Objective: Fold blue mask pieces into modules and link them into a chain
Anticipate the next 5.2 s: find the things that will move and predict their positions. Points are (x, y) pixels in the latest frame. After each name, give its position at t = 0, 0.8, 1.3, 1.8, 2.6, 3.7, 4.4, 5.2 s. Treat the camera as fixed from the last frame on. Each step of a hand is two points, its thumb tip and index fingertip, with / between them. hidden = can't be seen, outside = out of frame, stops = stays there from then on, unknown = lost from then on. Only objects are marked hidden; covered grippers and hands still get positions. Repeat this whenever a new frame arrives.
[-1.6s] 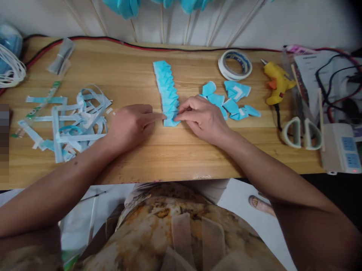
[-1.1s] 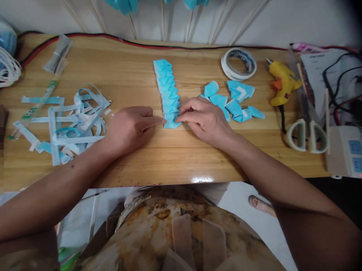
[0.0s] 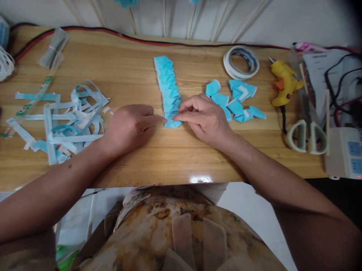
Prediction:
right hand: (183, 116)/(171, 120) (183, 114)/(172, 118) (192, 107)/(174, 109) (197, 105)/(180, 103) (211, 92)/(194, 84) (200, 100)/(198, 85) (204, 90)/(197, 86) (202, 96)/(194, 93)

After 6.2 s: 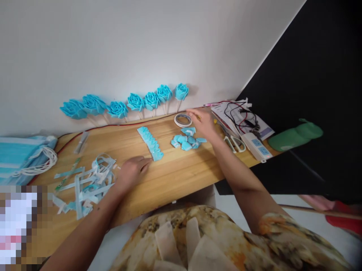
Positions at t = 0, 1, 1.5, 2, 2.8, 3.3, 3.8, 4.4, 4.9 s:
folded blue mask module: (188, 132) (188, 131) (168, 131) (160, 141) (161, 147) (157, 140) stops
left hand: (147, 163)/(151, 161) (146, 163)/(150, 161) (166, 140)/(165, 139) (160, 141)/(156, 146) (164, 147)/(154, 153) (160, 143)/(153, 150) (162, 147)/(155, 152) (159, 144)/(156, 147) (156, 140)/(152, 145)
right hand: (188, 115)/(182, 113) (191, 128)/(190, 129) (169, 127)/(170, 128) (158, 136)/(159, 138) (158, 143)/(162, 145) (160, 139)/(164, 142) (160, 140)/(162, 143) (164, 131)/(166, 141) (161, 140)/(164, 144)

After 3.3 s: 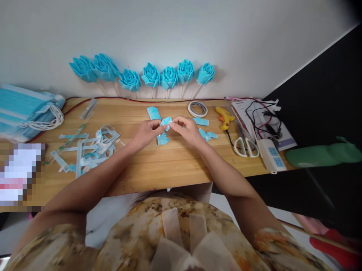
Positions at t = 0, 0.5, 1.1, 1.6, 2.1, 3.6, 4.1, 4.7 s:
left hand: (168, 127)/(160, 133) (169, 132)/(160, 135) (168, 128)/(163, 131) (164, 123)/(159, 128) (165, 125)/(165, 127) (164, 127)/(165, 130) (161, 116)/(160, 119) (166, 126)/(160, 128)
right hand: (169, 122)/(172, 128) (169, 123)/(170, 128) (176, 114)/(175, 127) (170, 124)/(172, 130) (171, 123)/(173, 128) (170, 127)/(171, 131) (171, 123)/(173, 128) (169, 124)/(170, 130)

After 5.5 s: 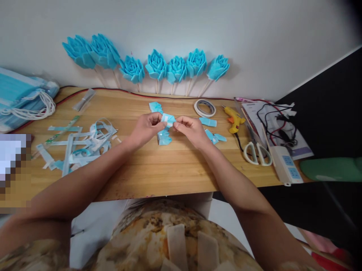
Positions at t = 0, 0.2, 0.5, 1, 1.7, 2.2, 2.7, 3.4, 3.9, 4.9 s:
folded blue mask module: (168, 120) (171, 115) (172, 115) (172, 116) (173, 117) (174, 111) (168, 115) (167, 119) (167, 131) (169, 129)
small white tape backing strip: hidden hidden hidden hidden hidden (146, 98) (97, 132) hidden hidden hidden
left hand: (169, 124)/(162, 126) (166, 116)/(160, 119) (170, 124)/(168, 126) (169, 126)/(169, 127) (168, 126)/(169, 128) (141, 102)/(140, 107) (97, 131)/(91, 133) (165, 117)/(161, 119) (167, 129)/(162, 130) (168, 133)/(164, 132)
right hand: (172, 123)/(174, 128) (175, 120)/(177, 126) (175, 120)/(176, 126) (173, 124)/(174, 129) (174, 125)/(175, 129) (178, 117)/(179, 122) (173, 121)/(175, 126) (171, 124)/(172, 129) (167, 128)/(168, 129) (171, 124)/(171, 127)

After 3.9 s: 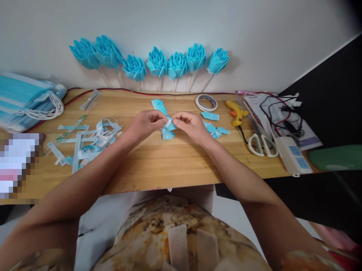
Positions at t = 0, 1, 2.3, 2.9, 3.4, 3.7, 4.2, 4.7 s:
folded blue mask module: (170, 124) (172, 123) (172, 114) (173, 115) (172, 118) stops
left hand: (170, 122)/(165, 124) (171, 126)/(167, 126) (167, 114)/(160, 120) (166, 122)/(168, 121) stops
right hand: (170, 121)/(171, 123) (173, 117)/(174, 121) (172, 119)/(177, 125) (171, 122)/(179, 127) stops

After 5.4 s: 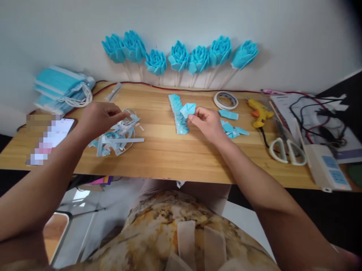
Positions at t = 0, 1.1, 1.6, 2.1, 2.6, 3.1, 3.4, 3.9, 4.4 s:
folded blue mask module: (188, 110) (186, 110) (193, 110) (186, 135) (180, 138) (182, 136) stops
left hand: (131, 111)/(119, 120) (182, 116)/(179, 119) (178, 120)/(181, 123) (167, 128)/(175, 133) (170, 129)/(174, 134) (171, 128)/(176, 133) (171, 128)/(176, 132) (169, 127)/(176, 132) (170, 131)/(176, 137)
right hand: (187, 116)/(193, 122) (190, 114)/(189, 118) (198, 106)/(198, 110) (191, 131)/(191, 133) (187, 137)/(186, 138) stops

